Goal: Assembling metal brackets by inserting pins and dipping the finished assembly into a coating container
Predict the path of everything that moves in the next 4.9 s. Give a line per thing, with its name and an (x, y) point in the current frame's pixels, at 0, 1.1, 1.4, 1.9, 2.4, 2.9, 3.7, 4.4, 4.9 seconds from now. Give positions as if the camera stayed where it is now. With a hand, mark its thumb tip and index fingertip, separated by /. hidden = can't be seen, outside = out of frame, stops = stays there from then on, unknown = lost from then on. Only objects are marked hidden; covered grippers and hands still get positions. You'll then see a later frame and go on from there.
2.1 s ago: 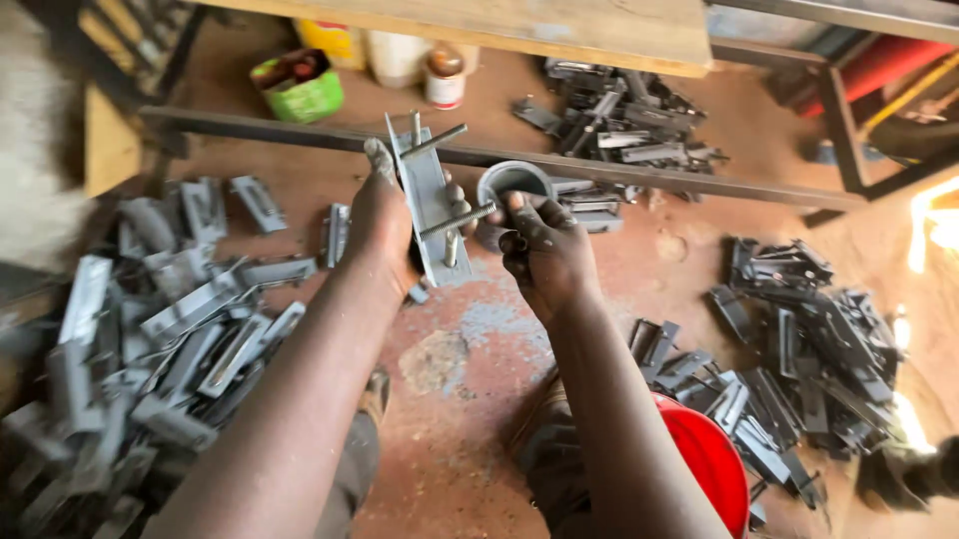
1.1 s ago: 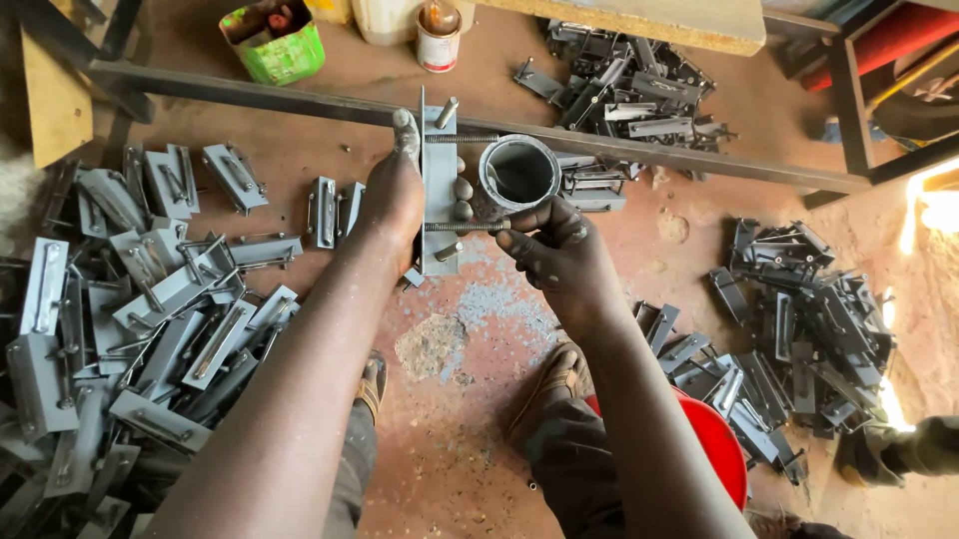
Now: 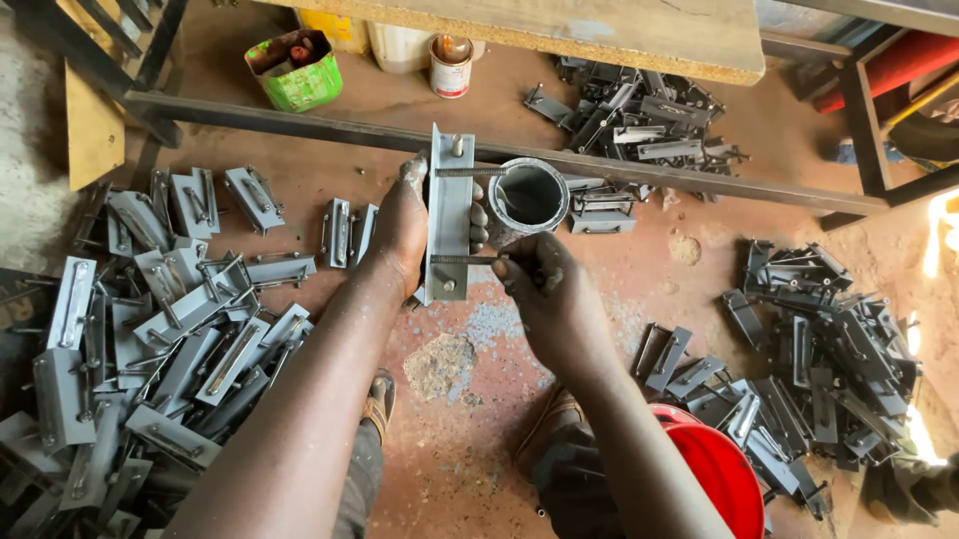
gray metal bracket with bolts: (448, 214) (434, 208) (443, 211) (446, 207) (442, 208) (428, 207) (439, 214) stops
left hand: (427, 154)/(481, 193) (414, 153)/(460, 161) (419, 154)/(460, 169) (409, 153)/(462, 165) (417, 149)/(460, 147) (392, 162)/(451, 174) (403, 165)/(454, 184) (424, 148)/(451, 181) (427, 147)/(458, 182)
right hand: (500, 268)/(507, 258) (485, 254)/(497, 270) (496, 243)/(495, 301) (490, 259)/(489, 261) (497, 247)/(483, 289) (515, 246)/(499, 238) (486, 276)/(487, 252) (488, 265)/(488, 266) (487, 275)/(490, 253)

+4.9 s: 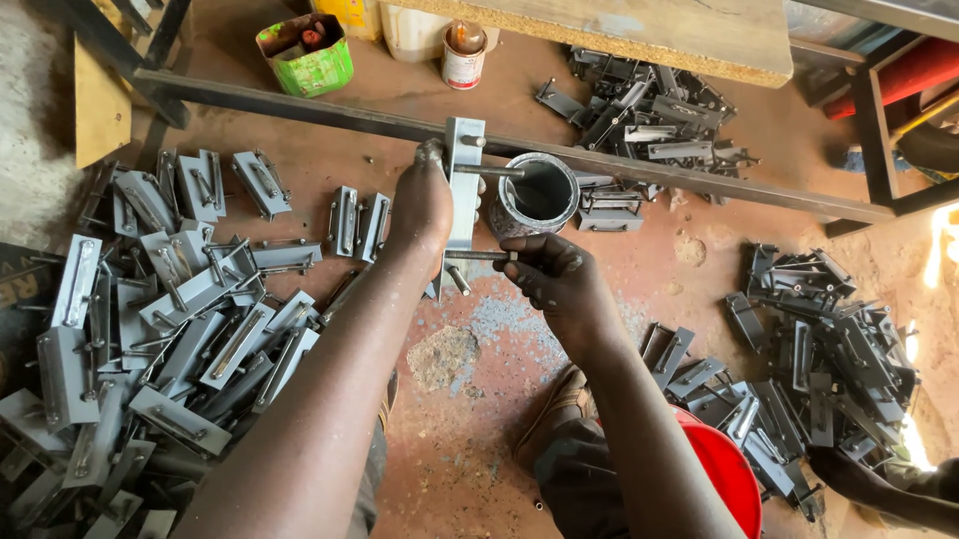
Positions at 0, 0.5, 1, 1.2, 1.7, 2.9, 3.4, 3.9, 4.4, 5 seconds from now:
left hand: (449, 135)/(475, 172) (440, 138)/(467, 168) (442, 145)/(467, 169) (432, 136)/(456, 172) (434, 142)/(460, 176) (424, 143)/(484, 170) (486, 147)/(501, 191) (485, 149)/(468, 176) (467, 155)/(441, 185) (467, 155)/(438, 181)
right hand: (503, 267)/(506, 245) (507, 260)/(501, 255) (527, 232)/(515, 291) (502, 249)/(504, 253) (521, 235)/(512, 292) (515, 229)/(505, 263) (571, 241)/(569, 247) (525, 239)/(518, 238) (498, 258)/(507, 252) (501, 267)/(504, 245)

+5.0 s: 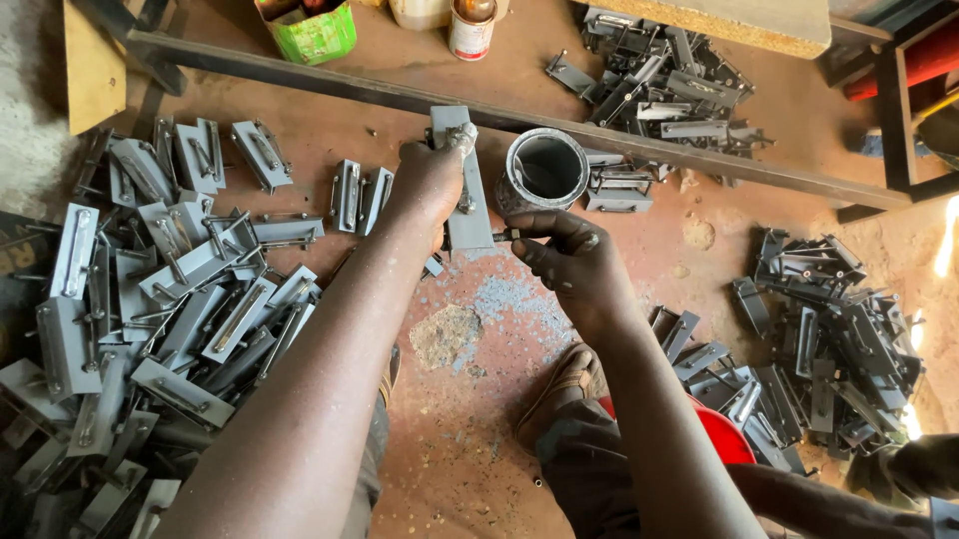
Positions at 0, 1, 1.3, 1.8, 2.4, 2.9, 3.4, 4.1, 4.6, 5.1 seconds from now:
right hand: (510, 246)/(513, 223) (518, 219)/(511, 238) (522, 219)/(506, 257) (516, 225)/(502, 236) (505, 240)/(509, 227) (514, 223)/(511, 252) (525, 220)/(508, 258) (519, 216)/(504, 252) (519, 221)/(508, 258) (497, 247)/(505, 248)

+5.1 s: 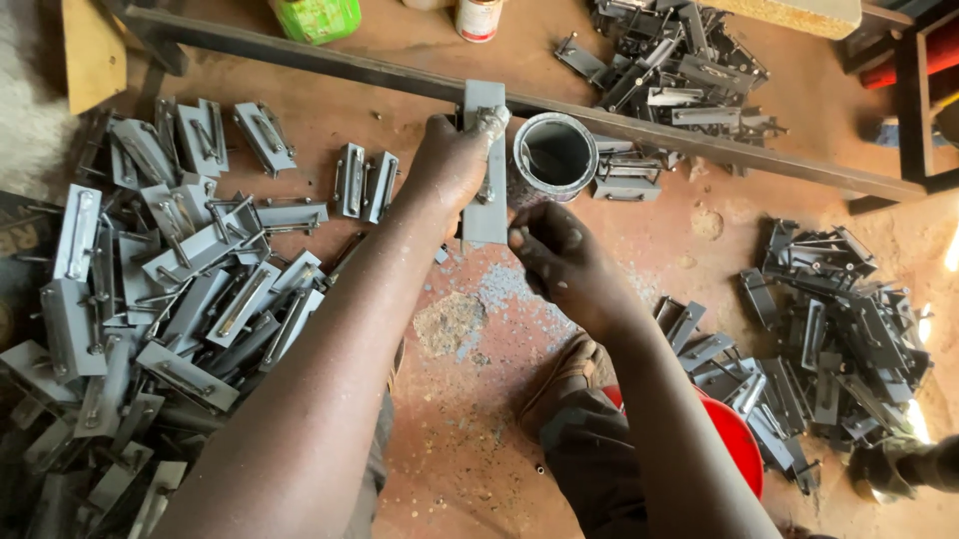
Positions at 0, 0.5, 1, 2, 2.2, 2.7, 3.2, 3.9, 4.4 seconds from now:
gray metal bracket with bolts: (485, 163) (493, 168) (515, 206) (528, 219) (526, 215) stops
small metal nut: hidden (527, 242) (518, 288) (511, 303) stops
left hand: (499, 113)/(468, 132) (512, 106)/(509, 148) (555, 151)/(544, 187) (581, 180)/(559, 212) (579, 171)/(562, 209) (577, 173)/(562, 197) (580, 170)/(568, 195) (572, 169)/(565, 192) (581, 170)/(571, 194)
right hand: (505, 233)/(513, 234) (583, 221)/(576, 217) (592, 195)/(574, 188) (611, 179)/(576, 224) (612, 174)/(587, 198) (594, 181)/(580, 214) (593, 178)/(596, 192) (588, 184)/(587, 199) (593, 180)/(603, 204)

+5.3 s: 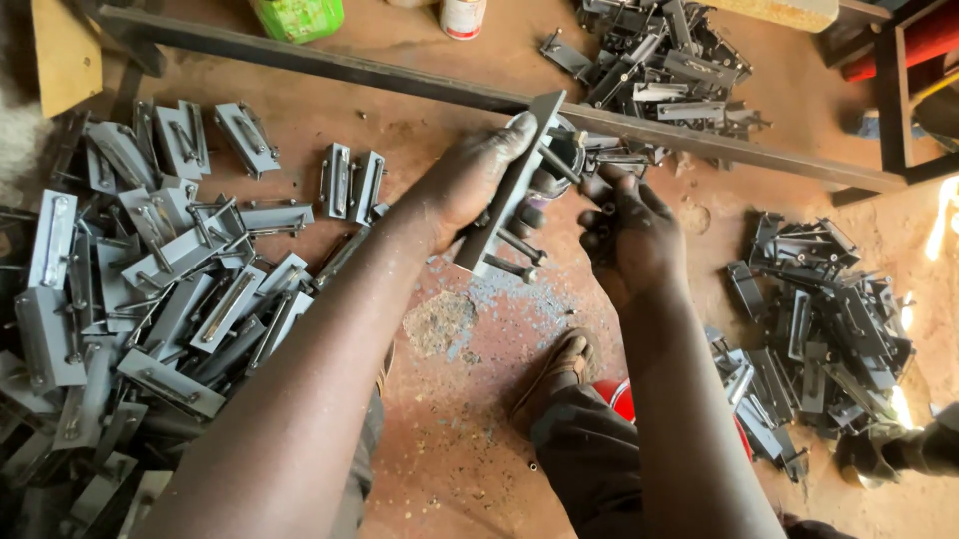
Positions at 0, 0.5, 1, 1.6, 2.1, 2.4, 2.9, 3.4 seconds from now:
left hand: (552, 121)/(554, 163) (555, 125)/(555, 165) (554, 124)/(554, 164) (550, 126)/(550, 164) (551, 125)/(553, 157) (551, 125)/(556, 159) (557, 128)/(557, 163) (527, 116)/(543, 163)
right hand: (625, 177)/(602, 172) (592, 187)/(578, 173) (585, 192)/(585, 173) (588, 190)/(594, 177) (589, 189)/(594, 180) (604, 172)/(583, 189) (621, 164)/(584, 215) (580, 196)/(587, 174)

